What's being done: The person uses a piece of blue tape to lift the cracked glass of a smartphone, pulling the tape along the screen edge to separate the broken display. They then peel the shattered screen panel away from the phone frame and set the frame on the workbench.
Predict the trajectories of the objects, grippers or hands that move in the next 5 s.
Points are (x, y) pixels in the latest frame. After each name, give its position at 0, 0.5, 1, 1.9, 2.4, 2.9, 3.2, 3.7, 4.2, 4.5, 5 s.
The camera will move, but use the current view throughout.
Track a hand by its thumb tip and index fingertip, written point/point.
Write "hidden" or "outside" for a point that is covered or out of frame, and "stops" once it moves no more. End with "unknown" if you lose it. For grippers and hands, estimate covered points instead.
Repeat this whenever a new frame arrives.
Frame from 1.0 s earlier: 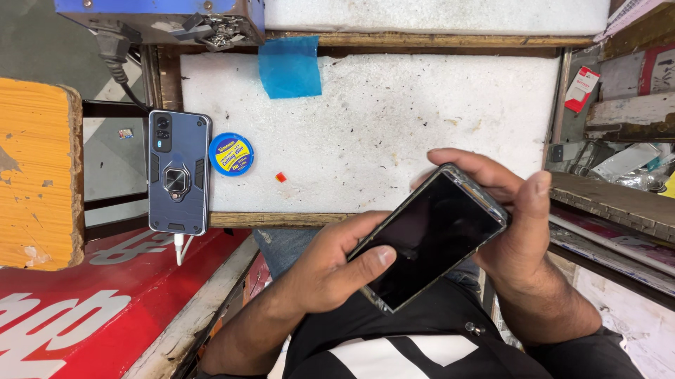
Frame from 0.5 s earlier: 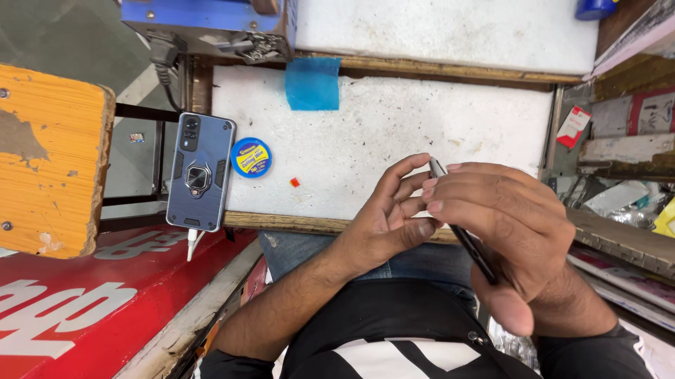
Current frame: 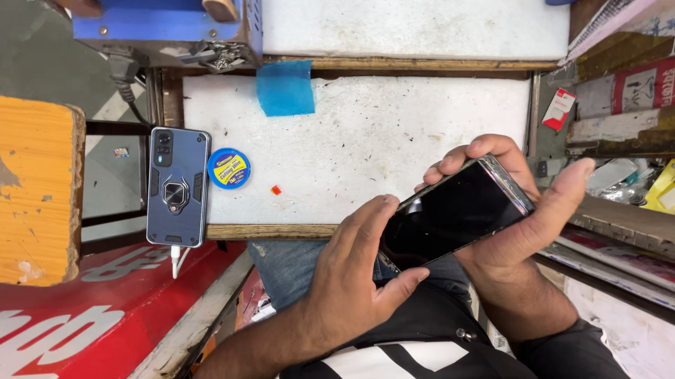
black smartphone with cracked screen: (454, 214) (408, 192) (380, 213) (379, 236) (380, 236) (372, 188) (377, 195) (377, 197) (376, 199) (375, 200) (378, 204)
left hand: (424, 278)/(389, 199) (379, 246)/(364, 179) (342, 259)/(344, 182) (335, 291)/(343, 207) (338, 291)/(345, 206) (333, 227)/(350, 161) (340, 239)/(355, 165) (340, 241)/(356, 168) (342, 243)/(354, 171) (340, 240)/(356, 172) (342, 245)/(358, 176)
right hand: (593, 181)/(475, 174) (465, 151)/(422, 142) (442, 174)/(402, 171) (442, 197)/(402, 193) (441, 196)/(403, 192) (430, 163)/(397, 158) (437, 164)/(406, 159) (438, 167)/(408, 161) (437, 169)/(406, 162) (411, 184)/(405, 185) (436, 158)/(412, 184)

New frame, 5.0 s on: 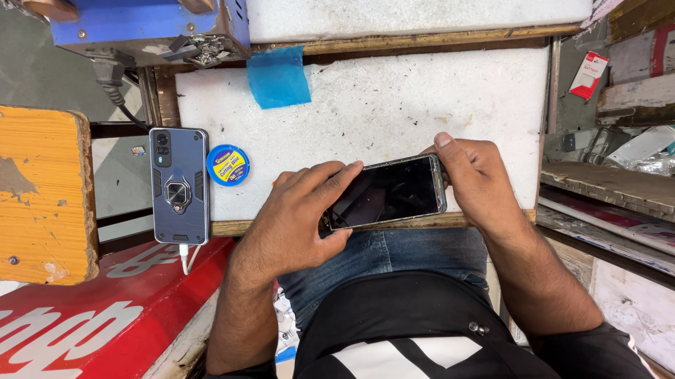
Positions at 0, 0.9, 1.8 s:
black smartphone with cracked screen: (383, 193) (383, 195) (376, 139)
left hand: (347, 237)/(359, 165) (346, 237)/(358, 167) (348, 174)/(351, 119)
right hand: (444, 140)/(419, 169) (445, 143)/(420, 173) (473, 115)/(458, 119)

